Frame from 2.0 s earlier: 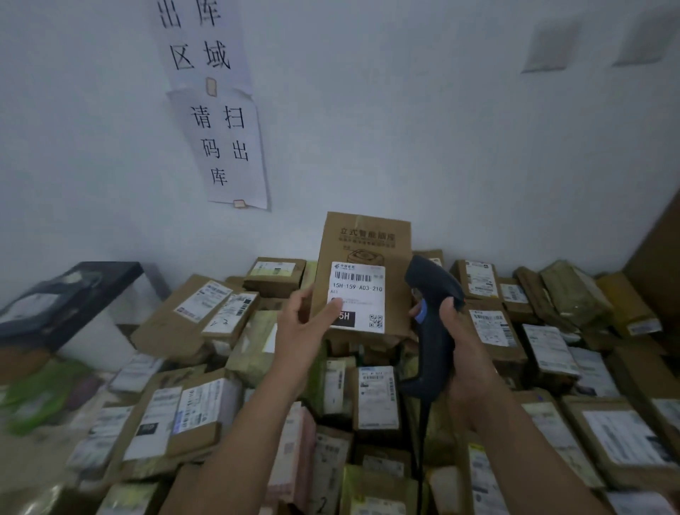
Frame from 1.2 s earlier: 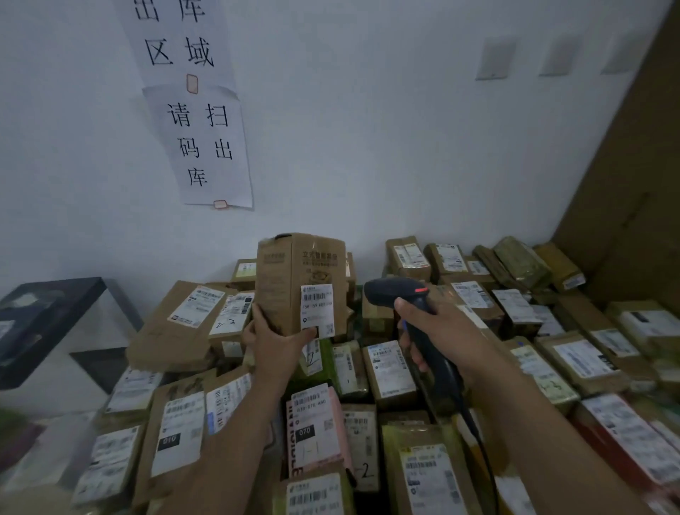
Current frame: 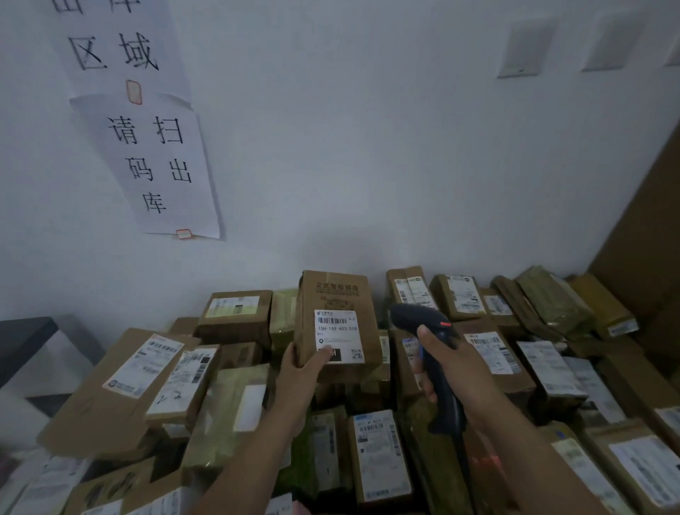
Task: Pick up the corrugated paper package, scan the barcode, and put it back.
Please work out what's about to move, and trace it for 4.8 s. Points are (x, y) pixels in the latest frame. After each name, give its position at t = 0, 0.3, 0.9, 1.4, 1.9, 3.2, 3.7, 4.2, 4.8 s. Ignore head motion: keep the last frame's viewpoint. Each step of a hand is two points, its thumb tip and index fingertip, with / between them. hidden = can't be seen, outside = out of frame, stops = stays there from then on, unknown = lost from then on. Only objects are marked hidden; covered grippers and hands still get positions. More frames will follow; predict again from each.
black handheld barcode scanner: (433, 356) (441, 299) (417, 313) (406, 319) (408, 321) (407, 417) (395, 439) (435, 341) (432, 315)
brown corrugated box with printed Chinese text: (338, 321) (360, 303) (380, 288) (369, 293) stops
small cardboard box marked 5-1: (329, 306) (329, 306) (329, 306) (329, 306) (323, 297) (278, 355) (265, 366) (332, 360) (381, 342)
left hand: (334, 346)/(299, 337) (351, 326)/(340, 324) (368, 287)/(355, 295) (347, 320)/(317, 296) (340, 319)/(312, 298) (288, 398)/(233, 360) (267, 418)/(214, 376) (322, 390)/(302, 371) (373, 344)/(370, 358)
right hand: (418, 326)/(414, 362) (431, 275)/(426, 300) (406, 295)/(404, 314) (393, 303)/(394, 319) (397, 307)/(399, 327) (379, 381)/(380, 421) (362, 400)/(370, 433) (407, 307)/(412, 338) (413, 294)/(416, 321)

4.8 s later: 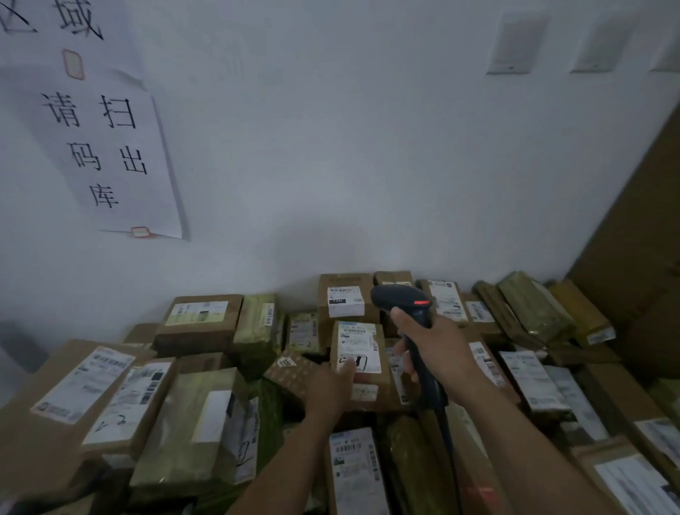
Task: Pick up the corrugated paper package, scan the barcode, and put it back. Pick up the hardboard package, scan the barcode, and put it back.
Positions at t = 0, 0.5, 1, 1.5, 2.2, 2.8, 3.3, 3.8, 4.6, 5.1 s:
black handheld barcode scanner: (415, 331) (354, 333) (365, 342) (363, 343) (373, 448) (371, 512) (397, 462) (441, 311) (378, 300) (377, 301)
small cardboard box marked 5-1: (359, 353) (354, 380) stops
small brown box with white dot pattern: (292, 374) (293, 374) (299, 364) (285, 343) (274, 415) (208, 437) (249, 409) (348, 335) (365, 338) (365, 338)
left hand: (350, 358)/(347, 373) (310, 355)/(303, 350) (315, 376)/(287, 338) (301, 365)/(238, 308) (255, 454)/(213, 396) (200, 477)/(134, 409) (237, 442)/(177, 388) (348, 343)/(303, 332) (293, 339)/(290, 333) (320, 359)/(310, 331)
right hand: (394, 309)/(397, 338) (336, 327)/(343, 346) (350, 332)/(356, 348) (347, 325)/(345, 331) (350, 406)/(348, 416) (336, 492)/outside (367, 443)/(375, 476) (420, 286)/(420, 320) (358, 295)/(366, 311) (362, 290)/(364, 307)

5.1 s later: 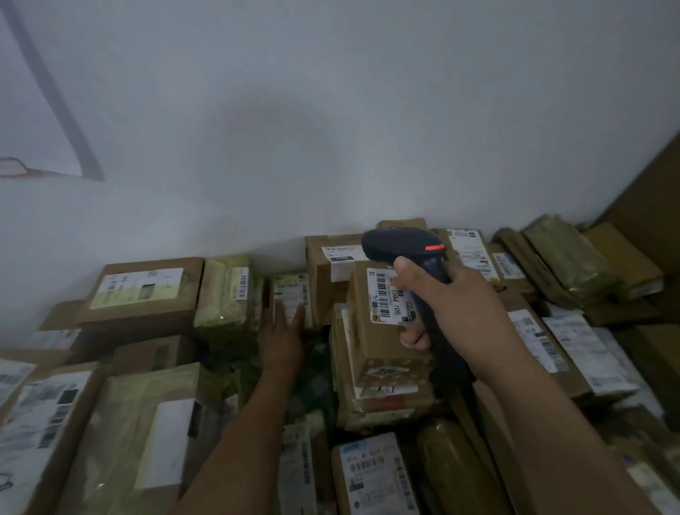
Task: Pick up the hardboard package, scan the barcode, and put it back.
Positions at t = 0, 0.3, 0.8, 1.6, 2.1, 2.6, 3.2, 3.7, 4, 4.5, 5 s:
black handheld barcode scanner: (420, 274) (420, 273) (417, 284) (433, 328) (482, 456) outside hidden hidden outside outside (611, 318)
small yellow-taped parcel: (291, 301) (290, 324) (285, 327) (256, 296) (301, 353) (357, 514) outside outside (217, 469) (425, 300) (457, 291)
left hand: (315, 336)/(300, 300) (324, 361)/(296, 336) (315, 356)/(272, 318) (297, 350)/(237, 302) (362, 465)/(251, 354) outside/(249, 491) outside outside/(75, 505) outside/(120, 450) (412, 307)/(386, 293) (438, 284)/(411, 285)
right hand: (396, 258)/(395, 283) (395, 259)/(396, 282) (388, 268)/(394, 290) (404, 325)/(407, 340) (450, 388)/(419, 405) unknown

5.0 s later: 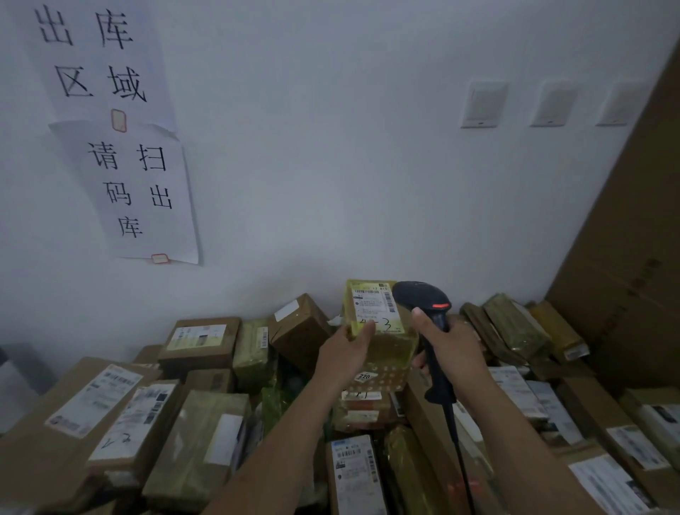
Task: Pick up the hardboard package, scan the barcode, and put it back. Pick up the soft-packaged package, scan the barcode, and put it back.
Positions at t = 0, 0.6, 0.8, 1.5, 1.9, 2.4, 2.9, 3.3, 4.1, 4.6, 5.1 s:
black handheld barcode scanner: (430, 327) (379, 303) (367, 301) (369, 295) (370, 297) (370, 297) (368, 299) (422, 325) (372, 330) stops
brown corrugated box with printed Chinese text: (300, 329) (293, 330) (300, 327) (309, 329) (326, 318) (331, 316) (331, 311) (339, 308) stops
small yellow-taped parcel: (379, 321) (353, 326) (349, 320) (348, 316) (348, 315) (348, 316) (345, 318) (376, 315) (303, 346) (305, 361) (307, 355)
left hand: (370, 317)/(366, 323) (304, 335)/(298, 334) (305, 329)/(295, 319) (316, 335)/(306, 292) (338, 327)/(338, 300) (333, 325)/(334, 303) (322, 293)/(318, 284) (377, 313)/(367, 306) (298, 338)/(289, 330) (306, 354)/(297, 347) (323, 381)/(312, 355)
right hand: (417, 309)/(417, 331) (361, 307)/(377, 321) (351, 307)/(369, 311) (353, 303)/(365, 310) (356, 305)/(369, 310) (356, 308)/(367, 312) (354, 309)/(364, 314) (412, 310)/(411, 325) (360, 340)/(371, 345) (361, 339)/(369, 339) (361, 340)/(368, 338)

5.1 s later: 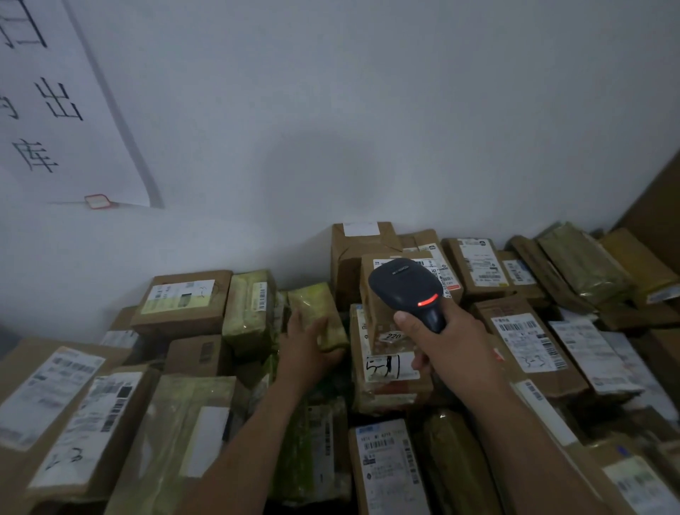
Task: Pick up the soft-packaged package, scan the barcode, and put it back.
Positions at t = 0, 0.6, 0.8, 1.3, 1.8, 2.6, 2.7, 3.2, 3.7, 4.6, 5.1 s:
black handheld barcode scanner: (413, 295) (400, 316) (394, 388) (399, 457) outside outside outside outside outside outside outside
small yellow-taped parcel: (317, 316) (322, 347) stops
green wrapped parcel marked 5-2: (289, 446) (289, 446) (276, 419) (266, 428) outside outside outside outside outside (417, 478) (409, 472)
left hand: (339, 349)/(323, 315) (305, 384)/(300, 351) (316, 441)/(276, 390) (311, 460)/(236, 409) outside/(240, 462) outside outside/(209, 506) outside/(131, 472) outside/(141, 466) (404, 506)/(375, 467) (374, 500)/(360, 465)
right hand: (396, 314)/(407, 310) (383, 338)/(402, 341) (373, 402)/(387, 404) (377, 459)/(384, 465) (422, 496)/(381, 459) outside outside outside outside outside outside

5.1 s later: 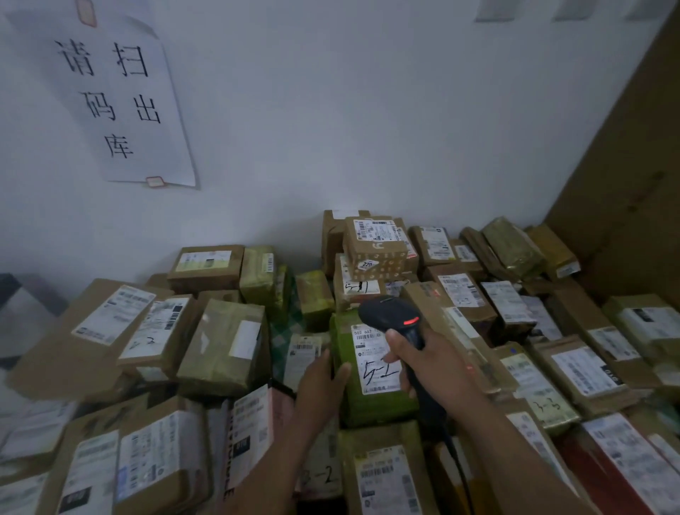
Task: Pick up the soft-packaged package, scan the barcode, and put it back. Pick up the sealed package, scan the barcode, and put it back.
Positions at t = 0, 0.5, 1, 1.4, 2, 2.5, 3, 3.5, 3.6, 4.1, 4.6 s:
black handheld barcode scanner: (404, 334) (382, 328) (378, 330) (383, 329) (404, 345) (388, 385) (405, 383) (470, 341) (459, 331) (370, 310) (368, 306)
green wrapped parcel marked 5-2: (372, 364) (369, 381) stops
small pale tape-sealed parcel: (305, 359) (307, 356) (299, 333) (317, 314) (297, 334) (274, 366) (288, 354) (373, 329) (376, 327) (368, 342) (368, 342)
tape-covered olive-brown box: (225, 347) (225, 347) (232, 340) (307, 370) (307, 370) (307, 370) (307, 370) (307, 370) (307, 370) (307, 370) (308, 357)
left hand: (347, 363)/(339, 351) (332, 369)/(300, 336) (323, 351)/(282, 317) (342, 335)/(292, 302) (298, 372)/(271, 323) (253, 397)/(249, 340) (276, 384)/(262, 334) (366, 345)/(365, 340) (368, 343)/(372, 344) (297, 348)/(290, 341) (308, 361)/(292, 355)
right hand: (386, 330)/(389, 347) (367, 323)/(371, 340) (363, 321)/(366, 333) (372, 314)/(363, 320) (387, 344)/(393, 361) (381, 410)/(392, 405) (399, 404)/(411, 405) (460, 319)/(444, 348) (450, 311)/(434, 338) (351, 308)/(356, 322) (354, 296)/(356, 306)

